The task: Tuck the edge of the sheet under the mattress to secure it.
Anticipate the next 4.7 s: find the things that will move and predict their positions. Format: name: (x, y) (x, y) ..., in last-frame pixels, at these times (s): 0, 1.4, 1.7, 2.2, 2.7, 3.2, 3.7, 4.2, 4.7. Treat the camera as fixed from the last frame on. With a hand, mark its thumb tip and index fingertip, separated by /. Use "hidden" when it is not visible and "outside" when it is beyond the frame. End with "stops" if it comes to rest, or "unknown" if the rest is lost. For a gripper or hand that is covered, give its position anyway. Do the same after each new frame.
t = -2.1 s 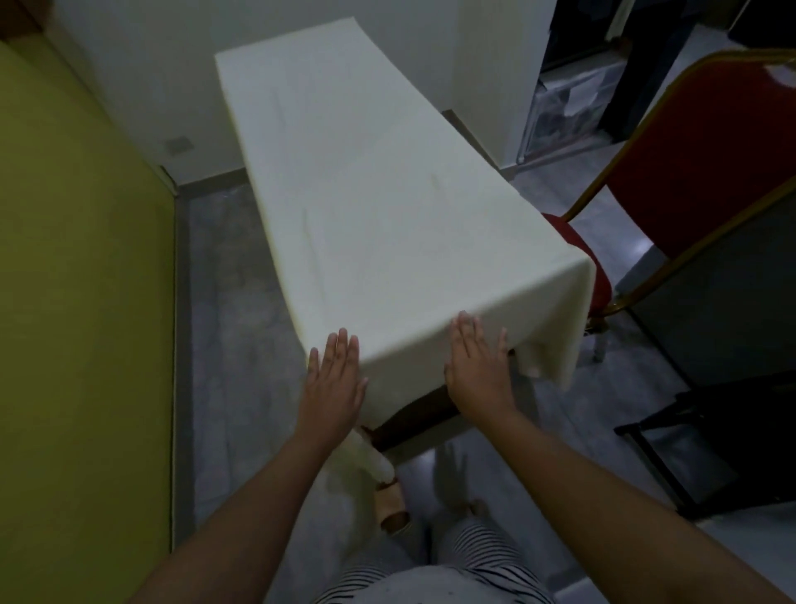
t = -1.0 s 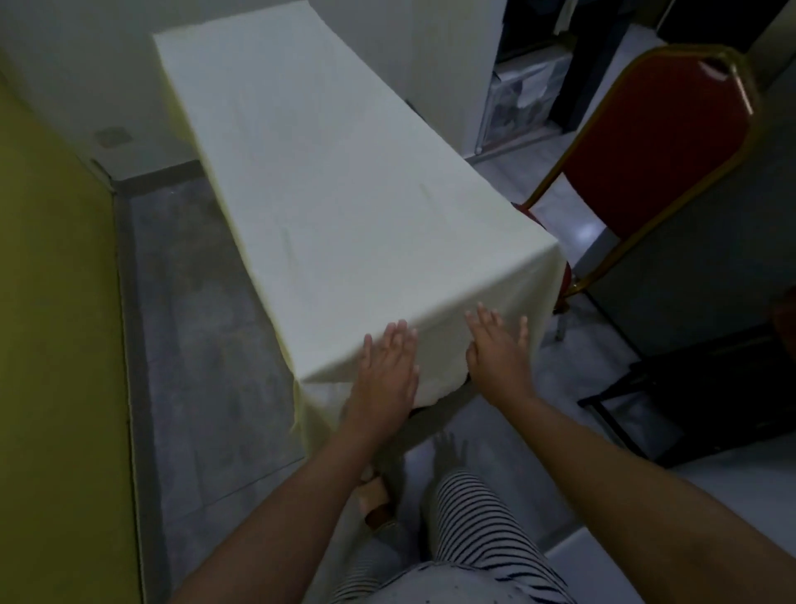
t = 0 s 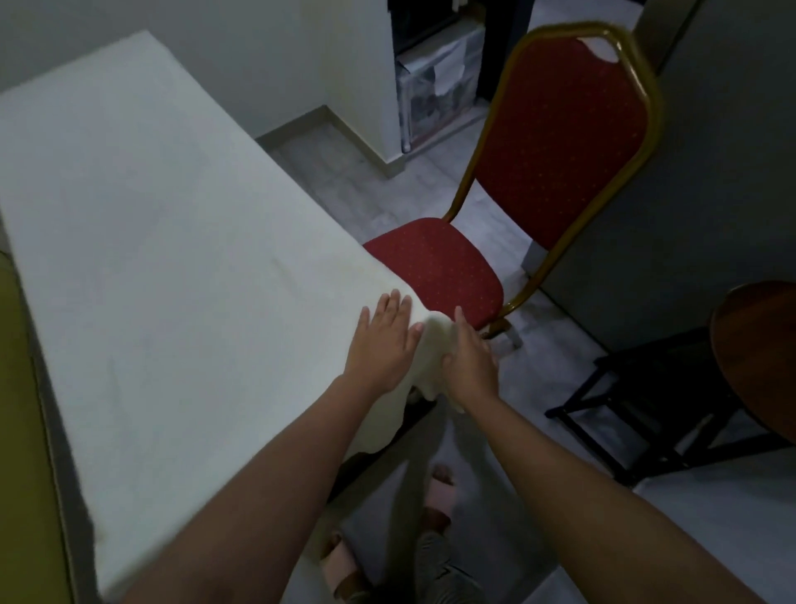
cream white sheet: (174, 268) (229, 301) (229, 292) (234, 311) (232, 300) (233, 307) (230, 306) (198, 306) (105, 316)
left hand: (417, 322)/(405, 293) (414, 328)/(409, 300) (413, 329)/(411, 300) (414, 331)/(411, 301) (413, 332)/(410, 300) (414, 333)/(411, 300) (411, 331)/(410, 299) (373, 340)/(372, 306) (173, 506)/(168, 461)
right hand: (447, 353)/(458, 313) (401, 422)/(409, 411) (420, 405)/(422, 403) (442, 436)/(446, 440) (456, 370)/(457, 370) (417, 406)/(419, 413) (434, 383)/(437, 401) (412, 450)/(416, 453) (347, 460)/(354, 485)

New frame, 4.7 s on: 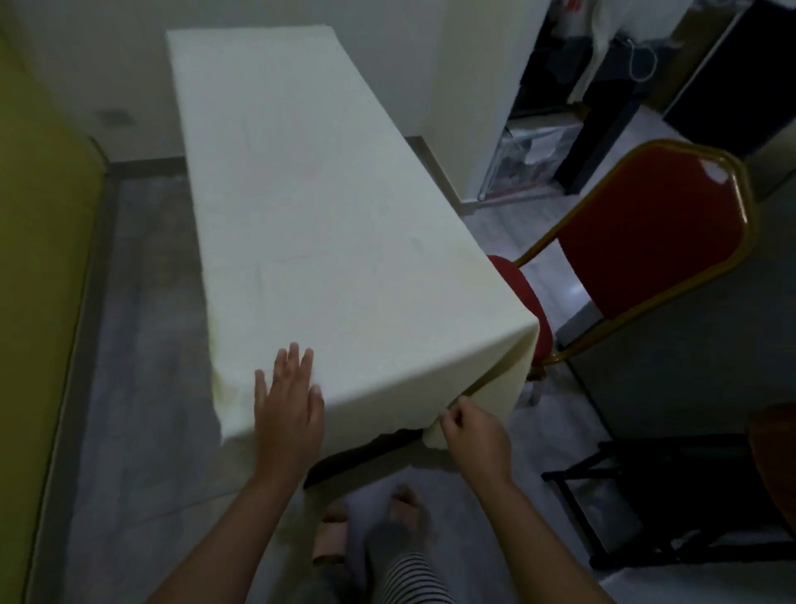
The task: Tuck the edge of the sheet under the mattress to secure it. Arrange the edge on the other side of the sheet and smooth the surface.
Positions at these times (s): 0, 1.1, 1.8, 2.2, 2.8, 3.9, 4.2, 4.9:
cream white sheet: (323, 218) (319, 255) (338, 260) (355, 254) (362, 245) (361, 209) stops
left hand: (309, 388)/(304, 354) (211, 484)/(209, 506) (261, 485)/(269, 484) (279, 474)/(285, 479) (294, 485)/(295, 484) (65, 532)/(51, 509) outside outside
right hand: (446, 410)/(454, 430) (332, 410)/(329, 410) (363, 419)/(334, 390) (384, 443)/(346, 395) (370, 434)/(336, 389) (185, 457)/(161, 413) (120, 507)/(110, 459) (48, 367)/(65, 346)

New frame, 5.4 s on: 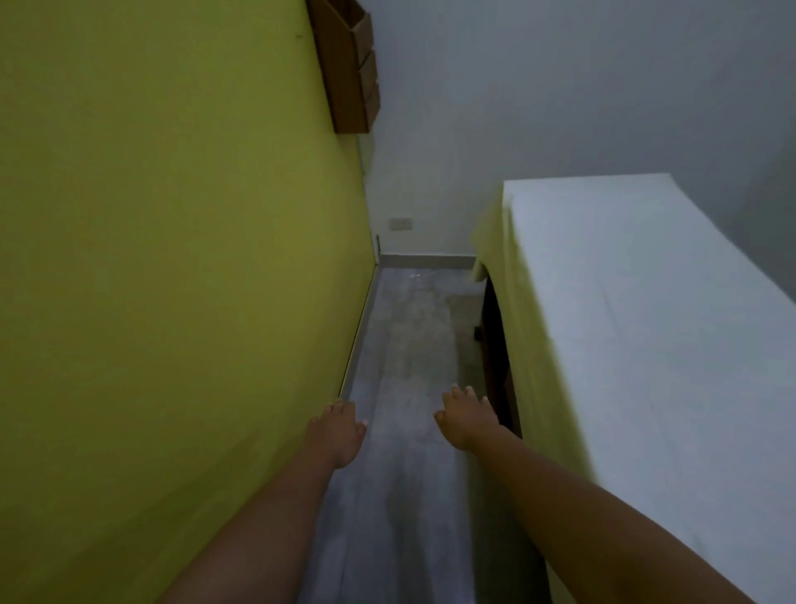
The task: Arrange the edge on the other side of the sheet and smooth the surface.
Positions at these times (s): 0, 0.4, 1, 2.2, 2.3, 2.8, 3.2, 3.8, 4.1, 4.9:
cream white sheet: (678, 374) (678, 374) (678, 374) (678, 374) (678, 374) (678, 374) (678, 374) (583, 166) (594, 180) (607, 183)
left hand: (364, 418)/(350, 404) (363, 315)/(355, 306) (393, 223)/(389, 221) (502, 156)/(507, 158) (515, 157)/(521, 159) (558, 167)/(570, 171) (557, 167)/(575, 168) (503, 179)/(508, 191) (495, 184)/(495, 197) (513, 181)/(513, 196)
right hand: (439, 408)/(447, 390) (422, 316)/(434, 304) (430, 229)/(442, 224) (507, 180)/(519, 187) (515, 183)/(528, 191) (534, 187)/(546, 199) (516, 189)/(518, 205) (492, 187)/(485, 194) (488, 199)/(486, 200) (503, 197)/(496, 199)

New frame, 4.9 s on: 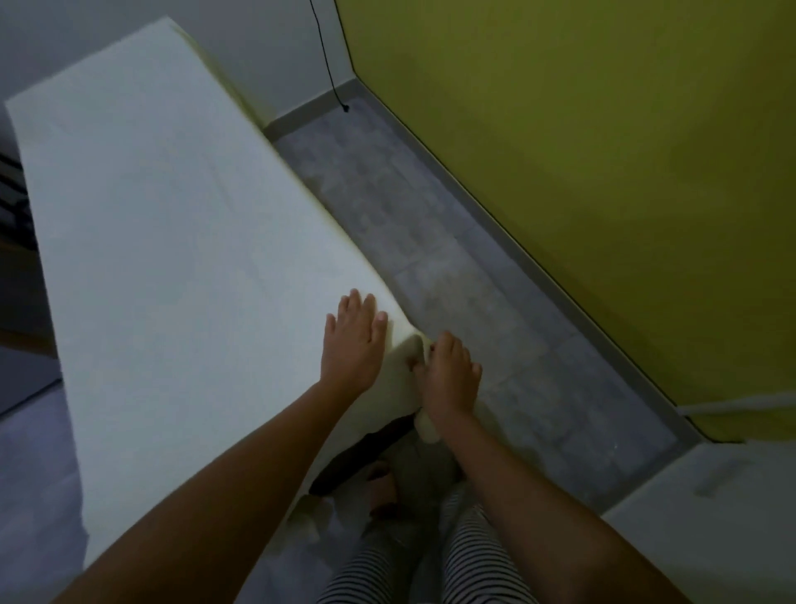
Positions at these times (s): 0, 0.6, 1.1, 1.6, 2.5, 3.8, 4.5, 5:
cream white sheet: (180, 280) (192, 257) (193, 259) (195, 267) (235, 243) (225, 241) (236, 233) (243, 238)
left hand: (380, 312)/(367, 290) (395, 329)/(388, 297) (393, 339)/(390, 305) (251, 430)/(257, 387) (123, 596)/(135, 597) outside (214, 557)/(213, 564) (119, 581)/(123, 573)
right hand: (418, 361)/(431, 353) (433, 382)/(425, 378) (421, 405)/(413, 403) (396, 408)/(387, 405) (179, 502)/(206, 430) (181, 507)/(200, 444) (204, 506)/(200, 446) (201, 506)/(198, 447)

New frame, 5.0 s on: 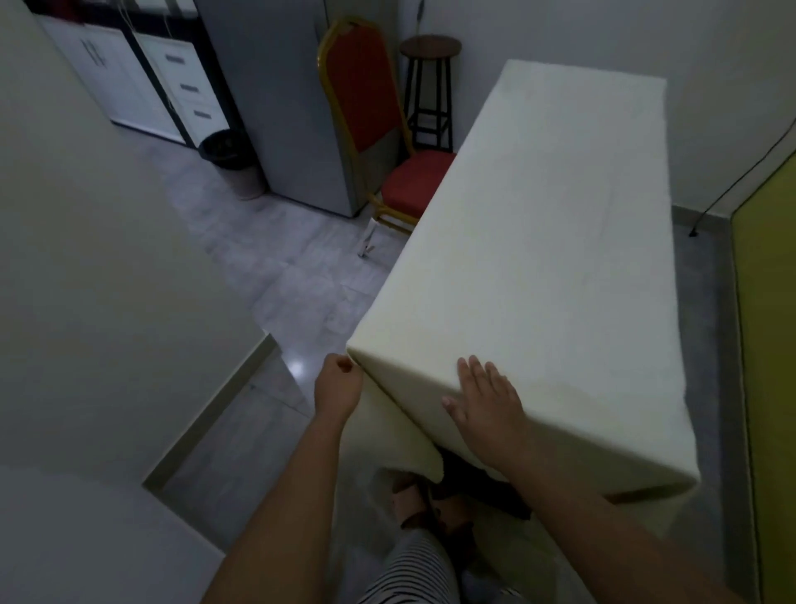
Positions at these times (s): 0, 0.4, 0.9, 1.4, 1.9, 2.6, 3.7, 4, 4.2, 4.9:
left hand: (351, 368)/(352, 366) (347, 370)/(356, 370) (302, 322)/(303, 320) (314, 276)/(317, 269) (397, 235)/(406, 224) (430, 212)/(451, 201) (486, 153)/(507, 154) (491, 169)/(515, 169) (478, 202)/(509, 220) (480, 217)/(508, 224)
right hand: (444, 392)/(462, 356) (443, 379)/(459, 351) (357, 321)/(369, 297) (364, 289)/(385, 274) (431, 260)/(461, 255) (424, 221)/(461, 240) (446, 172)/(467, 179) (479, 191)/(502, 207) (516, 254)/(538, 276) (398, 297)/(389, 326)

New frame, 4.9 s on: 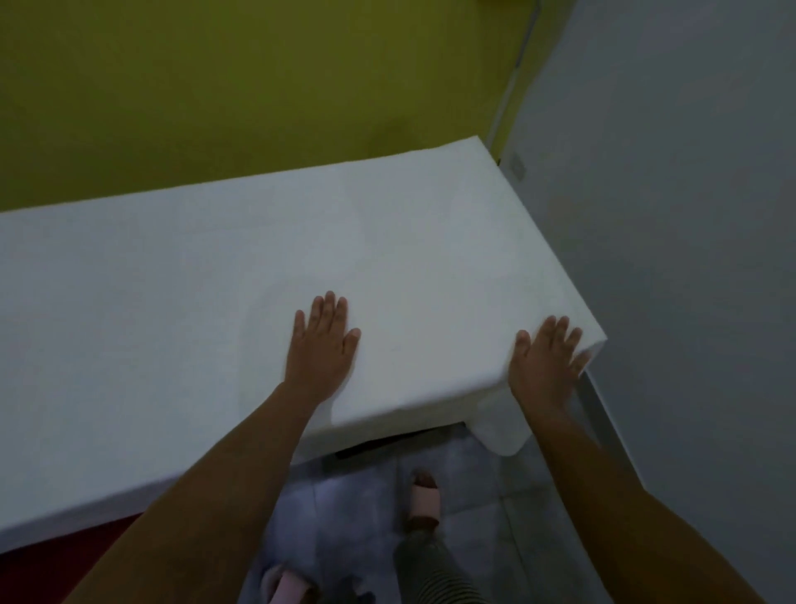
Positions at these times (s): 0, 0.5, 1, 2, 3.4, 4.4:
left hand: (353, 327)/(339, 298) (114, 411)/(100, 380) (31, 413)/(3, 389) outside outside (126, 465)/(120, 430)
right hand: (524, 337)/(555, 323) (211, 373)/(225, 332) (214, 294)/(233, 265) outside outside (246, 454)/(269, 406)

